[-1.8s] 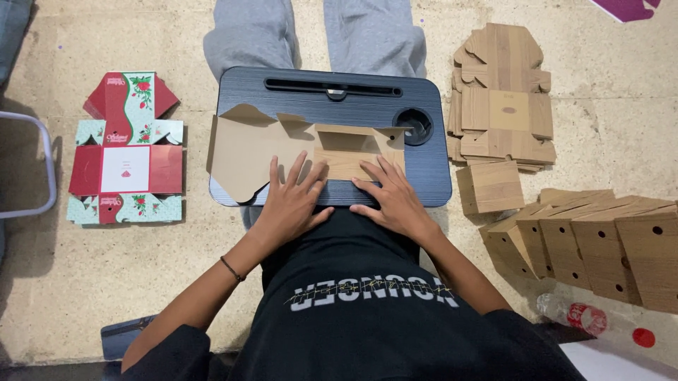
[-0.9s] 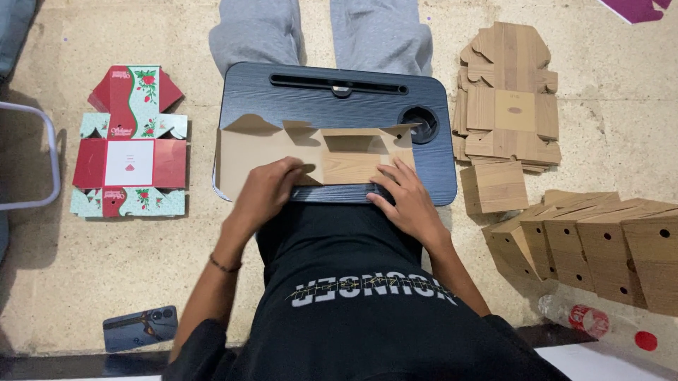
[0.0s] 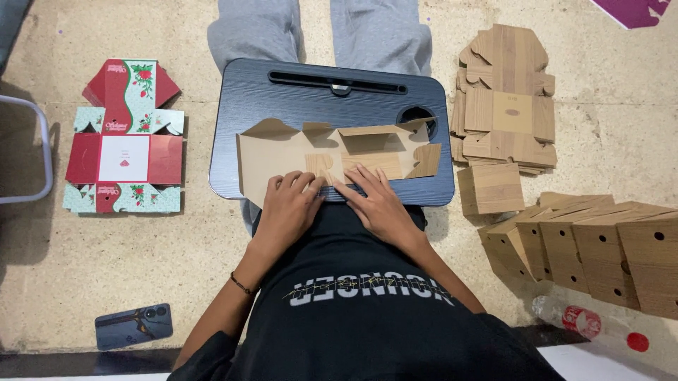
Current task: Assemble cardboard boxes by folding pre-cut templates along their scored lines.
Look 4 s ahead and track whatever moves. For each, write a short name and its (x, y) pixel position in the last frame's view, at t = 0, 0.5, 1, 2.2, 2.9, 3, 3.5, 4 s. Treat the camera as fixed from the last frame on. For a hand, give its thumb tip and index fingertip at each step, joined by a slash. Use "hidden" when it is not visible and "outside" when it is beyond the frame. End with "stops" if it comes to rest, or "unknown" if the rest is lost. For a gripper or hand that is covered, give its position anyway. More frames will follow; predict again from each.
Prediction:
wood-grain cardboard box: (334, 157) (332, 157) (331, 156) (339, 150) (335, 148) (339, 143) (342, 143) (346, 136)
left hand: (322, 199)/(324, 183) (320, 201)/(320, 190) (300, 212)/(305, 191) (284, 196)/(281, 183) (323, 174)/(307, 146) (310, 165)/(313, 156) (332, 179)/(344, 177) (350, 175)/(362, 169)
right hand: (348, 202)/(333, 183) (334, 204)/(329, 189) (337, 203)/(338, 191) (291, 215)/(296, 182) (382, 170)/(387, 137) (379, 174)/(381, 159) (360, 172)/(358, 177) (367, 178)/(365, 175)

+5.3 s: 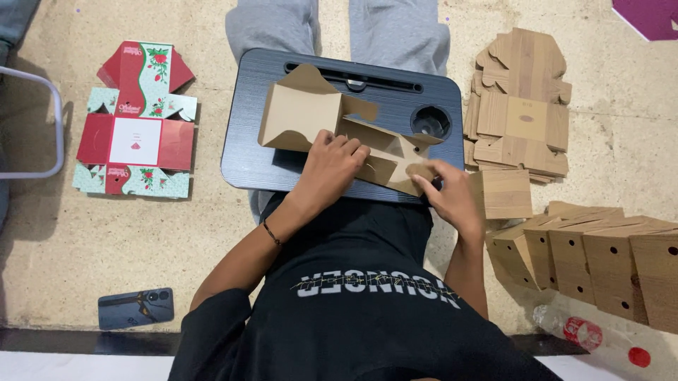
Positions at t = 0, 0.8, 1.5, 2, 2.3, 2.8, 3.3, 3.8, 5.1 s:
wood-grain cardboard box: (344, 132) (342, 129) (319, 107) (320, 118) (330, 121) (335, 127) (351, 130) (354, 133) (349, 125)
left hand: (357, 156)/(361, 153) (368, 164)/(372, 163) (332, 159)/(321, 137) (271, 159)/(287, 135) (296, 168)/(300, 167) (283, 157)/(286, 157) (309, 168)/(311, 170) (311, 167)/(312, 166) (326, 170)/(331, 165)
right hand: (413, 177)/(417, 169) (385, 173)/(381, 167) (384, 158)/(377, 147) (330, 157)/(329, 157) (312, 157)/(312, 130) (308, 155)/(309, 161) (320, 159)/(313, 162) (324, 160)/(320, 163) (345, 159)/(333, 151)

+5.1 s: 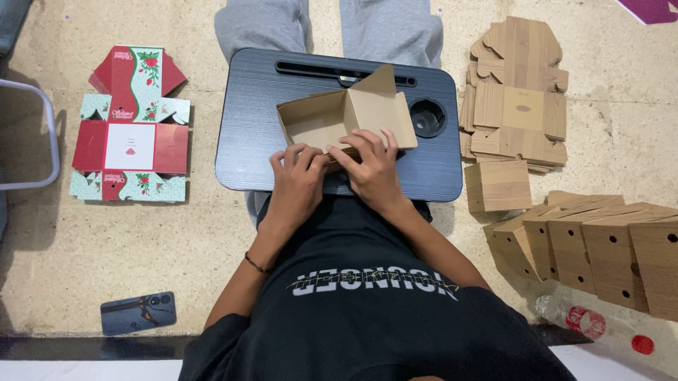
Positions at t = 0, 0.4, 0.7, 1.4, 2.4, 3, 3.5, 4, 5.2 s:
wood-grain cardboard box: (344, 122) (352, 118) (358, 115) (339, 99) (333, 115) (340, 119) stops
left hand: (323, 168)/(328, 163) (330, 167)/(328, 156) (312, 95)/(307, 82) (312, 57)/(289, 64) (290, 95)/(279, 105) (296, 114)/(286, 122) (295, 116)/(283, 123) (295, 117)/(285, 127) (320, 128)/(311, 94)
right hand: (342, 156)/(329, 149) (425, 139)/(427, 126) (432, 96)/(405, 115) (388, 96)/(395, 109) (381, 119)/(382, 137) (383, 119)/(380, 135) (384, 120)/(387, 139) (387, 121)/(388, 138) (374, 124)/(374, 93)

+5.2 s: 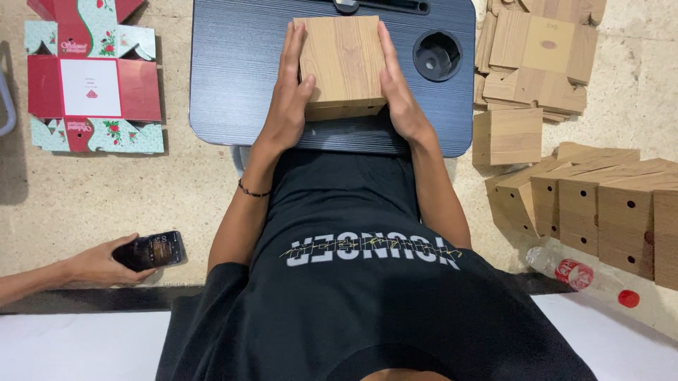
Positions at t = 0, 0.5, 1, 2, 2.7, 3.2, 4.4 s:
wood-grain cardboard box: (341, 66) (335, 66) (335, 68) (341, 75) (338, 76) (365, 77) (588, 109)
left hand: (313, 75)/(300, 26) (319, 78)/(297, 29) (318, 81)/(296, 35) (366, 103)/(359, 54) (372, 109)/(374, 43) (323, 132)/(321, 66) (341, 118)/(335, 74)
right hand: (382, 70)/(383, 25) (357, 104)/(373, 39) (357, 117)/(365, 52) (368, 105)/(363, 56) (360, 112)/(374, 45) (374, 128)/(362, 42) (506, 109)/(551, 70)

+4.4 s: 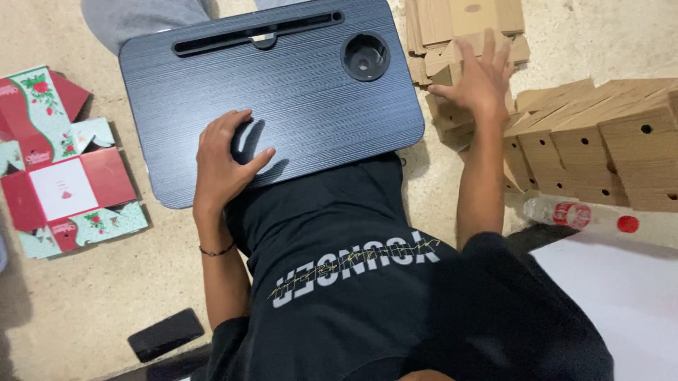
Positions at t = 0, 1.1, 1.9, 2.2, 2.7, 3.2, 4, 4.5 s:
wood-grain cardboard box: (479, 74) (440, 127) stops
flat wood-grain box template: (471, 13) (476, 18) outside outside stops
right hand: (430, 88)/(457, 39) (430, 86)/(439, 65) (470, 4)/(478, 10) (438, 56)/(438, 56) (430, 74)/(419, 52) (425, 71)/(419, 41) (417, 72)/(407, 52) (416, 66)/(409, 51)

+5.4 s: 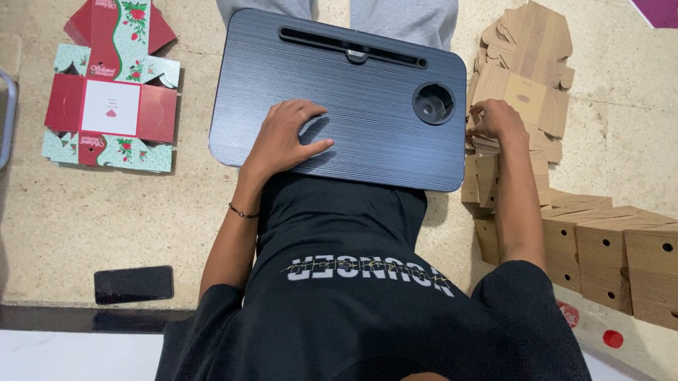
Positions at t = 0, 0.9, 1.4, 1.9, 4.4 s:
flat wood-grain box template: (525, 89) (524, 89) (525, 91) (524, 92) (338, 87)
left hand: (333, 145)/(326, 113) (332, 145)/(326, 113) (332, 146)/(326, 114) (332, 147)/(325, 115) (291, 143)/(289, 136)

